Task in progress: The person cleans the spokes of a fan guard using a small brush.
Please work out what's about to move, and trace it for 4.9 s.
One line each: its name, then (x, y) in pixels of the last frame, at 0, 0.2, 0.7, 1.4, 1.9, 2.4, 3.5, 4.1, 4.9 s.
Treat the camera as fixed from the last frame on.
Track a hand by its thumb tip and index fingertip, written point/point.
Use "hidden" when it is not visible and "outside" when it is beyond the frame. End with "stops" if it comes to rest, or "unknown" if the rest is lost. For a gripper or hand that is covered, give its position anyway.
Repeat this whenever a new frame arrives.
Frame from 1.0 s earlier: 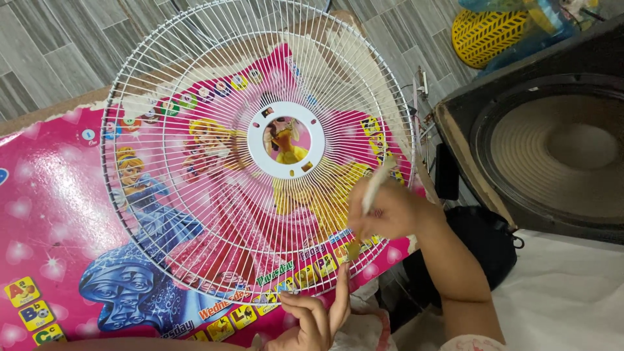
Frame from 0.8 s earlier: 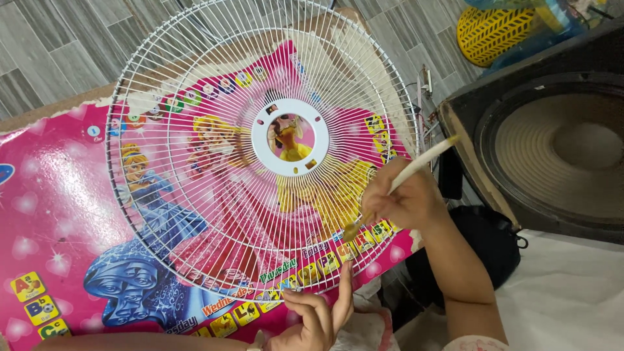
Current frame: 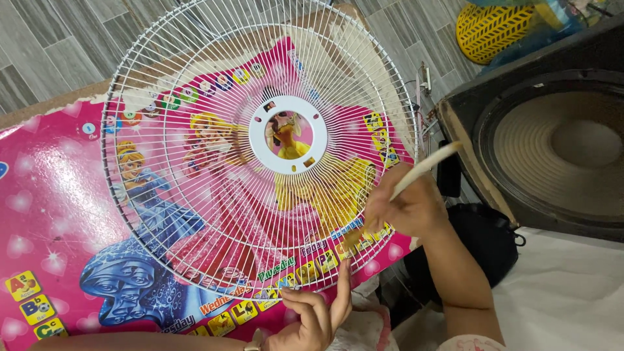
white wire fan guard: (274, 139) (275, 139) (273, 139) (271, 140) (269, 139) (268, 140) (270, 139) (271, 140) (257, 155)
small white-handled brush: (398, 189) (408, 187) (398, 202) (406, 170) (390, 195) (394, 200) (401, 202) (412, 169) (370, 219)
left hand: (305, 279)/(332, 272) (303, 279)/(332, 272) (300, 279)/(329, 271) (326, 284)/(331, 271) (311, 283)/(333, 269) (314, 283)/(337, 268) (315, 284)/(337, 268) (328, 280)/(326, 268) (330, 300)/(335, 290)
right hand: (374, 213)/(377, 202) (375, 213)/(379, 201) (376, 220)/(383, 208) (385, 190)/(395, 176) (372, 210)/(376, 199) (375, 225)/(384, 211) (380, 220)/(388, 204) (421, 176)/(396, 189) (353, 237)/(351, 244)

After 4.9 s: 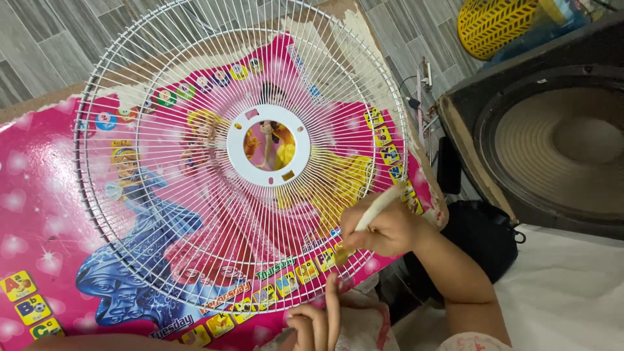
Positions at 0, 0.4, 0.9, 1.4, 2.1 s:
small white-handled brush: (369, 217) (372, 229) (388, 212) (386, 227) (422, 217)
left hand: (328, 296)/(332, 287) (327, 290)/(329, 280) (315, 293)/(323, 285) (316, 295)/(325, 284) (310, 290)/(322, 281)
right hand: (351, 236)/(349, 243) (351, 257)/(354, 254) (359, 241)/(360, 241) (359, 249)/(359, 244) (386, 222)/(383, 221)

